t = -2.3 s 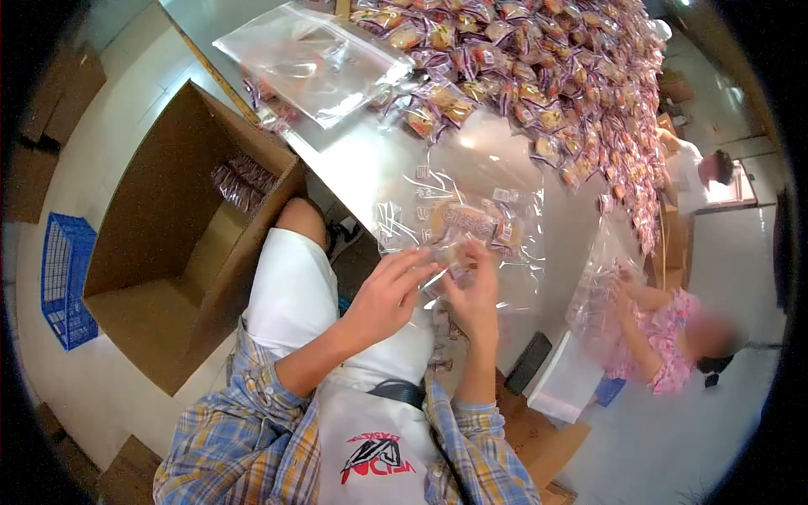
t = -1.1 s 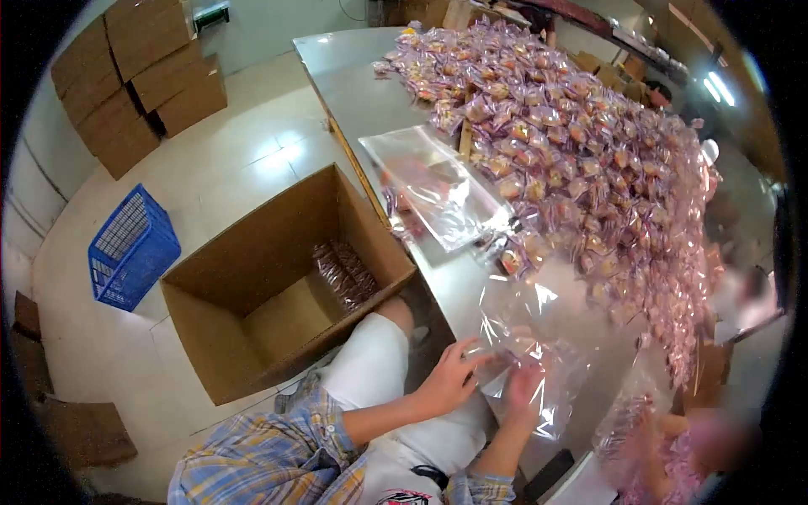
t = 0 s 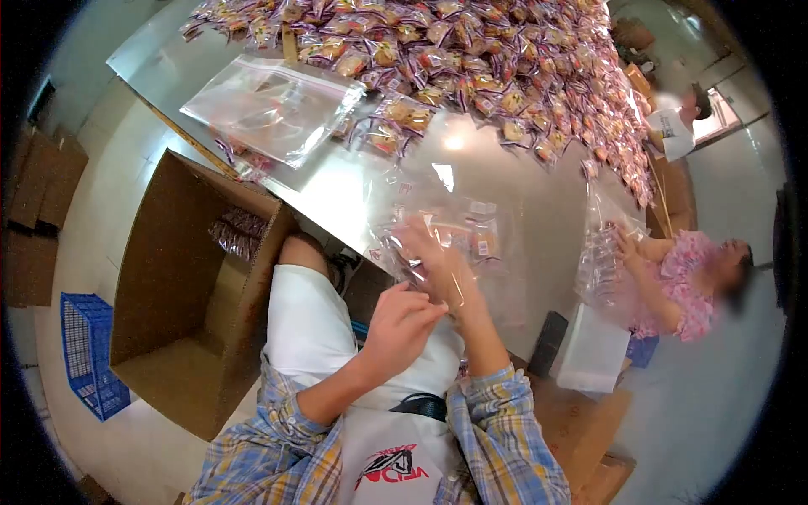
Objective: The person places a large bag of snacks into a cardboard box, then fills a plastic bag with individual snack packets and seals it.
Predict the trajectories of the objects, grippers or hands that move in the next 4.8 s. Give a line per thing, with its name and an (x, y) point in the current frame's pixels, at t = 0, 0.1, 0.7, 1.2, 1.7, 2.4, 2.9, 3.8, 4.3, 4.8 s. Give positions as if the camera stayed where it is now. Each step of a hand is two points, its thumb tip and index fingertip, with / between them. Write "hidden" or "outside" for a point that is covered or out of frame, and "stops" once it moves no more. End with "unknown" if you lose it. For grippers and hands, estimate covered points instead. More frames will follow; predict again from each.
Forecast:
clear printed plastic bag: (452, 242) (448, 243) (476, 254) (473, 264) (471, 266) (463, 261) (464, 263) (451, 268) (434, 269) (436, 264)
purple-edged snack packet: (410, 240) (414, 233) (482, 247) (452, 216) (457, 205) (462, 239) (461, 241) (422, 236) (400, 278) (377, 254)
left hand: (435, 318)/(439, 310) (435, 321)/(434, 310) (431, 330)/(401, 272) (428, 316)/(433, 300) (434, 330)/(441, 318) (427, 332)/(433, 324) (428, 334)/(433, 317) (409, 318)/(412, 308) (383, 269)/(338, 233) (397, 279)/(349, 236)
right hand: (410, 259)/(398, 229) (417, 238)/(420, 207) (489, 256)/(502, 230) (445, 225)/(454, 205) (452, 210)/(463, 193) (484, 230)/(468, 217) (458, 237)/(471, 213) (410, 251)/(439, 222) (398, 291)/(405, 277) (367, 243)/(371, 209)

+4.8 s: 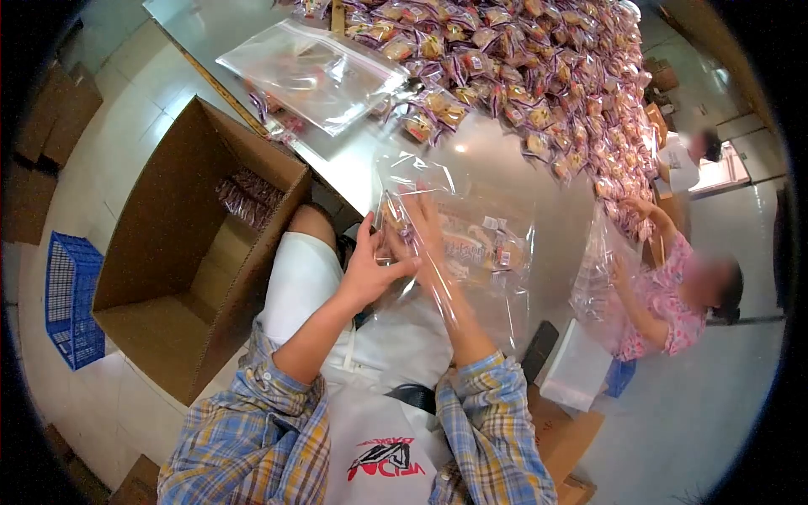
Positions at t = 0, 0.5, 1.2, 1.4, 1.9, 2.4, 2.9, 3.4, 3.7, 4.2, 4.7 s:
clear printed plastic bag: (454, 252) (455, 266) (449, 264) (445, 269) (455, 273) (462, 269) (459, 263) (456, 267) (448, 266) (444, 260) (445, 244)
purple-edged snack packet: (399, 234) (402, 221) (399, 220) (405, 214) (419, 203) (421, 209) (424, 197) (418, 193) (413, 184) (404, 177) (412, 181)
purple-edged snack packet: (506, 254) (506, 254) (506, 254) (506, 254) (506, 254) (488, 263) (460, 226) (444, 200) (438, 199) (429, 193) (439, 198)
left hand: (416, 261)/(371, 212) (384, 206)/(374, 200) (400, 191)/(380, 183) (419, 211)/(405, 193) (421, 197)/(398, 173) (422, 200)/(406, 194) (418, 193)/(410, 185) (405, 181)/(407, 178) (403, 183)/(396, 167) (402, 190)/(392, 151) (413, 199)/(403, 151)
right hand: (391, 221)/(401, 188) (395, 215)/(411, 193) (400, 242)/(406, 201) (399, 235)/(411, 196) (454, 264)/(465, 235) (482, 261)/(496, 246) (443, 232)/(462, 219) (415, 217)/(449, 191) (414, 209)/(435, 196) (413, 208)/(439, 188) (424, 213)/(443, 192)

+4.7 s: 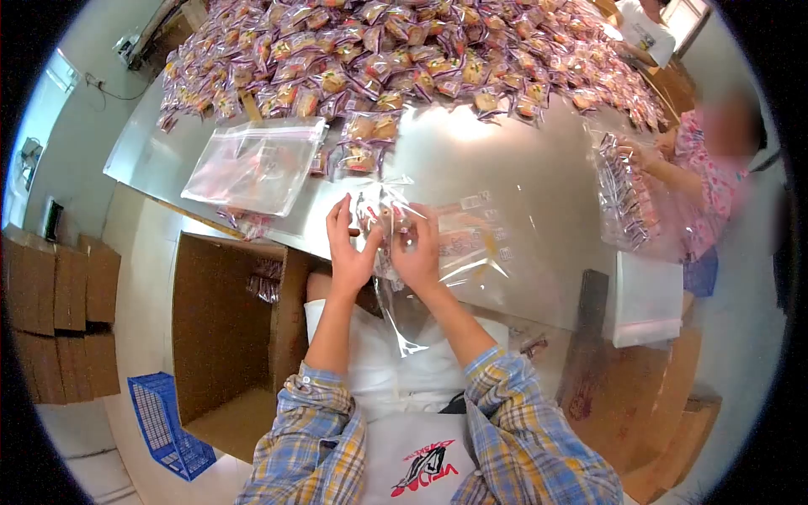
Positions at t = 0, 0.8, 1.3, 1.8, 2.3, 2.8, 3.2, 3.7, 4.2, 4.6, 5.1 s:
handful of purple-edged snack packets: hidden hidden hidden hidden hidden (437, 68) (434, 74) (431, 71) (431, 73) (450, 86) (474, 206)
left hand: (378, 230)/(345, 195) (361, 211)/(338, 187) (351, 209)/(346, 194) (345, 205)/(336, 217) (344, 199)/(340, 211) stops
right hand: (396, 236)/(403, 208) (377, 242)/(396, 206) (374, 228)/(411, 191) (434, 310)/(426, 299) (463, 135)/(480, 85) (411, 94)/(443, 55) (422, 94)/(436, 55) (421, 89)/(430, 49) (423, 87)/(431, 54) (438, 98)/(445, 74) (478, 214)/(477, 184)

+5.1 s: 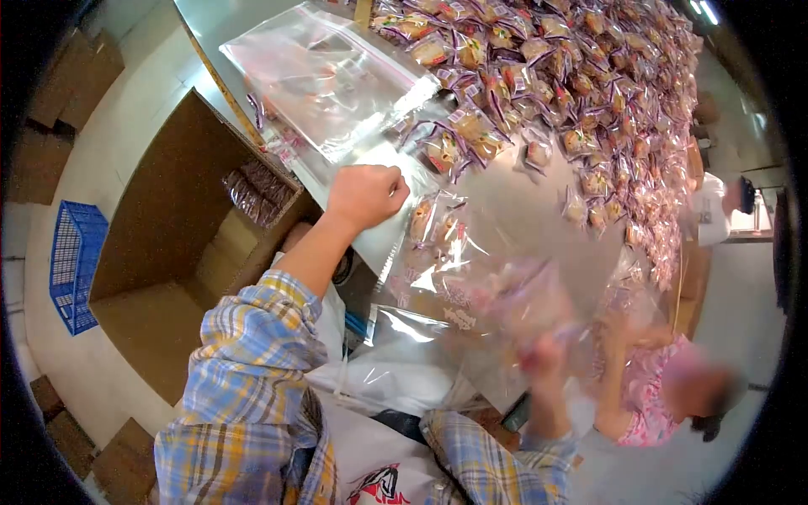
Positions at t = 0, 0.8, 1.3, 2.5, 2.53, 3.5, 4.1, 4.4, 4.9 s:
clear printed plastic bag: (444, 293) (458, 296) (457, 302) (465, 306) (465, 306) (454, 296) (447, 294) (449, 288) (453, 285)
handful of purple-edged snack packets: (530, 303) (463, 436) (428, 461) (476, 321) (479, 321) (488, 282) (500, 285) (499, 282) (496, 268)
left hand: (403, 181)/(388, 188) (382, 385)/(421, 358) (399, 370)/(405, 362) (387, 360)/(393, 357) (387, 361)/(393, 358) (444, 375)/(456, 340) (466, 296)/(480, 265) (451, 273)/(465, 251) (451, 267)/(463, 236)
right hand: (535, 322)/(543, 282) (486, 458)/(477, 411) (410, 496)/(422, 434) (452, 339)/(491, 313) (455, 335)/(496, 310) (451, 282)/(488, 264) (460, 289)/(494, 272) (473, 290)/(506, 278) (480, 268)/(505, 259)

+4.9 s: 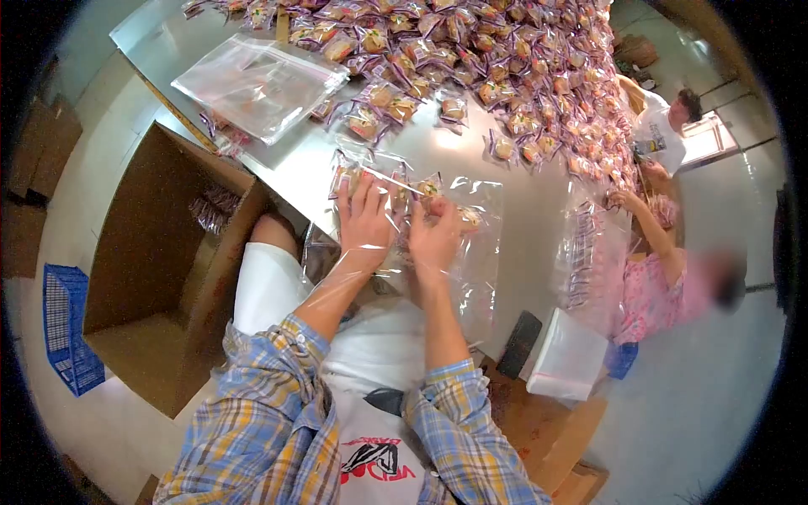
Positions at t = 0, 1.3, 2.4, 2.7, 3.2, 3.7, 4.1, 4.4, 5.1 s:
left hand: (391, 213)/(391, 179) (411, 218)/(404, 192) (403, 221)/(402, 198) (406, 219)/(405, 197) (405, 220)/(408, 201) (429, 223)/(444, 202) (419, 225)/(419, 200) (419, 228)/(423, 205) (417, 227)/(425, 208)
right hand: (419, 209)/(441, 197) (412, 227)/(444, 197) (424, 220)/(468, 205) (426, 220)/(462, 202) (439, 221)/(466, 212) (433, 231)/(443, 213) (438, 224)/(465, 212) (435, 228)/(457, 212) (446, 225)/(465, 207)

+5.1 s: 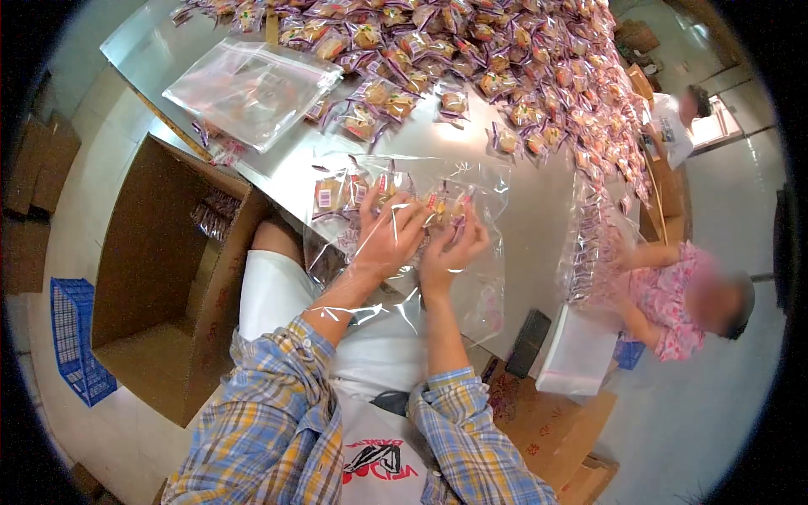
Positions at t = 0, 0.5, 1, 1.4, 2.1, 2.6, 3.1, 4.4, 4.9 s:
clear printed plastic bag: (408, 247) (412, 246) (412, 246) (415, 252) (395, 248) (397, 245) (400, 244) (393, 246) (384, 248)
purple-edged snack packet: (327, 194) (327, 194) (327, 194) (327, 194) (327, 194) (316, 196) (334, 178) (354, 183) (354, 183)
handful of purple-edged snack packets: (429, 206) (427, 198) (426, 194) (422, 196) (411, 195) (411, 194) (417, 190) (409, 190) (405, 192)
left hand: (419, 230)/(427, 210) (419, 233)/(426, 204) (401, 223)/(402, 197) (413, 253)/(422, 234) (367, 244)/(336, 217) (330, 198)/(309, 190) (332, 189)/(327, 194) (382, 217)/(362, 201) (368, 210)/(359, 210)
right hand: (450, 227)/(469, 207) (447, 225)/(460, 216) (426, 216)/(454, 204) (423, 227)/(454, 201) (431, 226)/(457, 204) (431, 228)/(452, 202) (435, 224)/(457, 202) (432, 214)/(452, 192) (372, 334)/(373, 296)

